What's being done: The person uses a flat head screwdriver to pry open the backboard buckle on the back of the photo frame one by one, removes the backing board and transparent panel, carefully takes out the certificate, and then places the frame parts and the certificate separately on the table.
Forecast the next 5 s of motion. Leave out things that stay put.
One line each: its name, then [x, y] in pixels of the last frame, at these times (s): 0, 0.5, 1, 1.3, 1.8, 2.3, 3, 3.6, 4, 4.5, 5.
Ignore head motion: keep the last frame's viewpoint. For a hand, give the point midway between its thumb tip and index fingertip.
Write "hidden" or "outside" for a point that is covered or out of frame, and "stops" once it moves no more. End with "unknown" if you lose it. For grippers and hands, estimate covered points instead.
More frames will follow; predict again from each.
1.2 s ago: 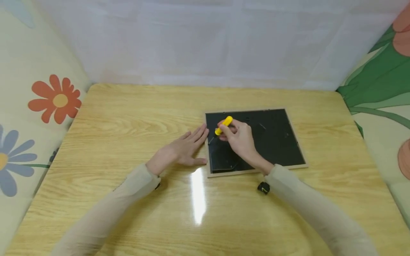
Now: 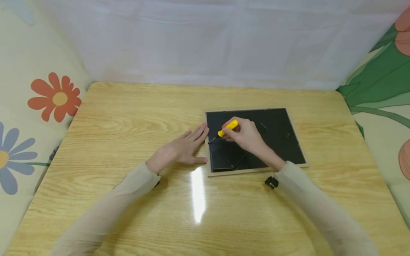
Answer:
yellow-handled flat head screwdriver: [224, 132] [213, 129] [210, 128] [231, 125] [305, 151] [302, 154] [287, 164] [285, 130] [289, 130] [293, 136] [293, 158]
wooden photo frame: [255, 141] [255, 141] [255, 141] [255, 141] [256, 140] [254, 140] [240, 139] [240, 140] [240, 138] stops
black backing board with stand: [255, 139] [255, 139] [255, 139] [255, 139] [256, 139] [254, 138] [240, 138] [240, 139] [240, 136] stops
left hand: [196, 144] [196, 144] [195, 145] [195, 143] [219, 179] [220, 187] [203, 170] [207, 174] [206, 170] [200, 158] [195, 141]
right hand: [209, 130] [197, 129] [193, 125] [217, 120] [281, 140] [280, 143] [264, 154] [265, 121] [268, 121] [272, 128] [272, 148]

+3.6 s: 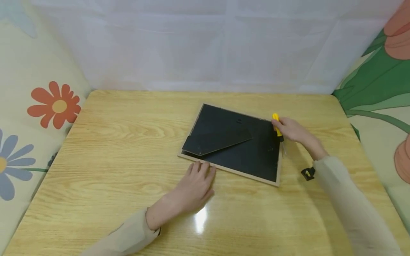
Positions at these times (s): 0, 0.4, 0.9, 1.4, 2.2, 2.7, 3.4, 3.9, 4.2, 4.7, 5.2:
yellow-handled flat head screwdriver: [279, 133] [283, 133] [287, 139] [288, 161] [288, 177] [285, 165] [236, 148] [234, 151] [234, 149] [226, 145] [218, 143]
left hand: [203, 178] [202, 174] [195, 162] [190, 145] [194, 135] [197, 141] [198, 149] stops
right hand: [260, 125] [263, 125] [267, 131] [267, 151] [267, 166] [263, 155] [226, 144] [224, 147] [222, 147] [212, 144] [203, 143]

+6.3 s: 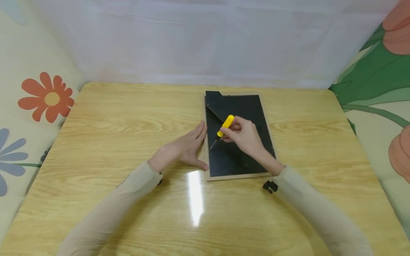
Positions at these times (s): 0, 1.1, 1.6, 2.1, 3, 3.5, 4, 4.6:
yellow-handled flat head screwdriver: [222, 131] [296, 142] [303, 150] [315, 164] [317, 170] stops
right hand: [209, 129] [285, 140] [294, 154] [300, 168] [300, 178] [298, 170] [273, 171] [257, 184]

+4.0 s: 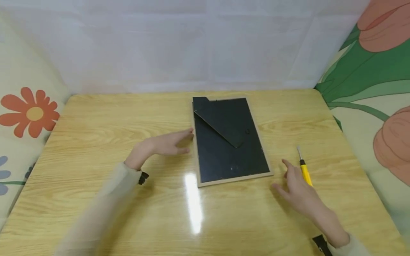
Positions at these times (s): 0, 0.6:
left hand: [180, 138] [183, 104]
right hand: [263, 172] [247, 186]

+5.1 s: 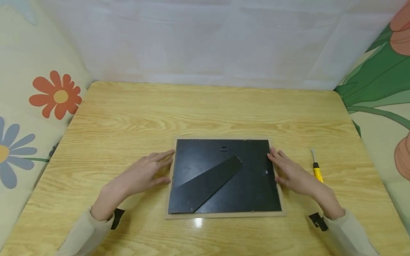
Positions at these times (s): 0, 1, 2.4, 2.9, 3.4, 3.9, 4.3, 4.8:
black backing board with stand: [225, 176] [225, 175] [234, 167] [234, 167] [234, 168] [232, 169] [232, 170] [239, 151]
right hand: [256, 165] [223, 162] [235, 151] [265, 152] [265, 156] [264, 155] [266, 157] [271, 154]

